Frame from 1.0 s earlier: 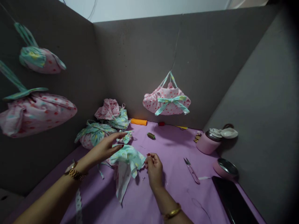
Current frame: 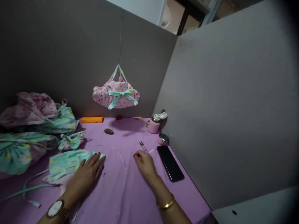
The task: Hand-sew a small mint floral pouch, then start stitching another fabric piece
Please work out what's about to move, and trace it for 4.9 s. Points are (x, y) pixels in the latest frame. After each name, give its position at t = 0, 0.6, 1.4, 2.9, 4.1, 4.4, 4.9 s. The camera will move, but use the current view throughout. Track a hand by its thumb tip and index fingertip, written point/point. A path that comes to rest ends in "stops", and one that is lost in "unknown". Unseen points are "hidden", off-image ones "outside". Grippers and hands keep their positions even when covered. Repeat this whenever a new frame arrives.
mint floral fabric piece: (69, 163) (69, 163) (82, 160) (103, 180) (116, 178) (118, 176) (123, 172)
left hand: (102, 166)/(105, 157) (101, 167)/(106, 159) (72, 161)/(79, 151) (67, 188)/(73, 192) (86, 165)/(89, 158) (112, 164)/(116, 152) (114, 173)/(120, 171)
right hand: (136, 157)/(132, 159) (146, 150)/(145, 149) (119, 162)/(116, 159) (157, 153)/(156, 158) (124, 134)/(124, 134) (132, 129)/(131, 129) (134, 125)/(134, 125)

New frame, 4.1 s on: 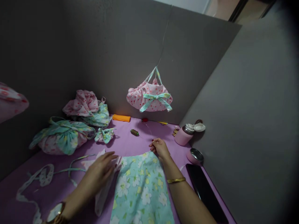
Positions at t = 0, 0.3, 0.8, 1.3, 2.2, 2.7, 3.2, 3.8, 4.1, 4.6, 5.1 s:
mint floral fabric piece: (142, 189) (146, 189) (151, 187) (143, 190) (146, 218) (146, 218) (146, 218) (150, 187) outside (149, 175) outside
pink dotted fabric piece: (103, 193) (103, 193) (103, 193) (107, 175) (93, 172) (119, 171) (122, 171) (76, 166) stops
left hand: (115, 163)/(118, 156) (137, 168)/(141, 156) (138, 180)/(144, 179) (101, 158)/(105, 153) (85, 158)/(83, 161) (101, 157)/(100, 161) (118, 146)/(120, 145) (137, 194)/(136, 201) (136, 170)/(131, 174) (119, 149)/(124, 147) (100, 213)/(110, 199)
right hand: (151, 139)/(150, 139) (160, 135)/(158, 135) (162, 131)/(161, 131) (142, 143)/(141, 143) (117, 191)/(120, 166) (142, 154)/(139, 156) (149, 161)/(148, 155) (160, 189)/(160, 197) (180, 182)/(172, 171) (175, 158)/(175, 147) outside/(140, 217)

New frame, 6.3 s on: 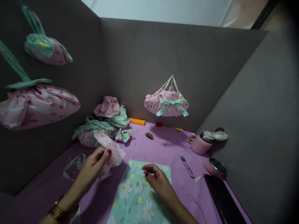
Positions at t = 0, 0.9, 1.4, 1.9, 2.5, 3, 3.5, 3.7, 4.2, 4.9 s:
pink dotted fabric piece: (111, 154) (158, 191) (147, 185) (149, 187) (145, 180) (148, 178) (170, 198) (151, 213) (148, 198) (147, 204)
left hand: (111, 153)/(111, 158) (140, 160)/(138, 164) (123, 165)/(120, 165) (132, 168)/(127, 171) (127, 180)/(121, 165) (120, 178)/(127, 174) (130, 153)/(127, 157) (134, 154)/(131, 160) (134, 160)/(131, 165) (130, 169)/(131, 162)
right hand: (145, 171)/(143, 169) (174, 190)/(171, 179) (179, 190)/(182, 183) (166, 189)/(166, 190) (163, 197)/(165, 182) (173, 212)/(163, 199) (212, 186)/(207, 182) (177, 171)/(176, 173) (171, 172)/(172, 178) (172, 178)/(171, 176)

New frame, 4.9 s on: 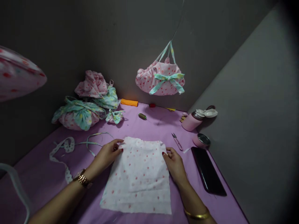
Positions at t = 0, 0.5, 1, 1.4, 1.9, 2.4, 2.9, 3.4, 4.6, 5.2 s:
mint floral fabric piece: (138, 198) (138, 198) (138, 198) (138, 198) (138, 198) (148, 194) (140, 185) (140, 175) (144, 172) (143, 174)
pink dotted fabric piece: (140, 175) (137, 174) (137, 173) (137, 173) (137, 167) (144, 167) (95, 209) (169, 190) stops
left hand: (122, 148)/(124, 142) (120, 153)/(120, 144) (116, 173)/(114, 162) (114, 176)/(112, 161) (136, 197)/(137, 202) (119, 187)/(130, 182) (126, 148)/(125, 145) (127, 145)/(125, 147) (128, 142)/(126, 147) (133, 146)/(131, 146)
right hand: (163, 152)/(162, 151) (162, 157)/(163, 153) (164, 187)/(163, 174) (164, 190)/(165, 175) (158, 219)/(156, 205) (185, 194)/(179, 193) (168, 149)/(167, 152) (163, 152)/(163, 149) (168, 153)/(165, 154) (146, 149)/(144, 139)

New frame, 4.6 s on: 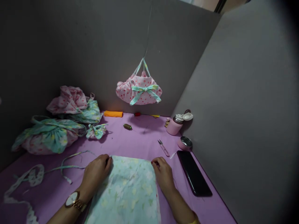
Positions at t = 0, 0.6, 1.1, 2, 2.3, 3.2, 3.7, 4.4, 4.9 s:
mint floral fabric piece: (129, 190) (127, 193) (127, 190) (132, 186) (131, 186) (128, 184) (129, 182) (132, 187) (119, 204)
left hand: (111, 158)/(110, 164) (116, 162)/(114, 162) (112, 162)/(110, 167) (113, 160)/(112, 163) (113, 160)/(111, 163) (108, 157)/(109, 161) (109, 158)/(108, 162) (120, 169)/(120, 164) (88, 181)/(96, 173)
right hand: (155, 162)/(152, 164) (131, 163)/(128, 152) (148, 164)/(147, 169) (155, 163)/(153, 158) (154, 162)/(152, 158) (153, 162)/(151, 161) (154, 162)/(152, 159) (143, 161)/(136, 159) (120, 171)/(114, 168)

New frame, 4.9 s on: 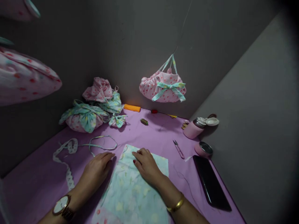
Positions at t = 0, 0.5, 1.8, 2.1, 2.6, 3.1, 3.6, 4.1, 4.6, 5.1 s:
mint floral fabric piece: (135, 187) (140, 196) (138, 195) (137, 196) (137, 195) (140, 200) (146, 199) (145, 197) stops
left hand: (110, 160)/(115, 156) (117, 212)/(123, 206) (112, 206)/(109, 199) (114, 181)/(115, 176) (132, 161)/(128, 149) (142, 161)/(143, 151) (155, 172)/(161, 165) (165, 159)/(164, 160) (164, 157)/(163, 158) (166, 160)/(168, 155)
right hand: (136, 160)/(131, 155) (134, 162)/(131, 153) (136, 158)/(132, 153) (135, 159)/(132, 154) (138, 160)/(133, 153) (137, 183)/(138, 166) outside outside outside outside

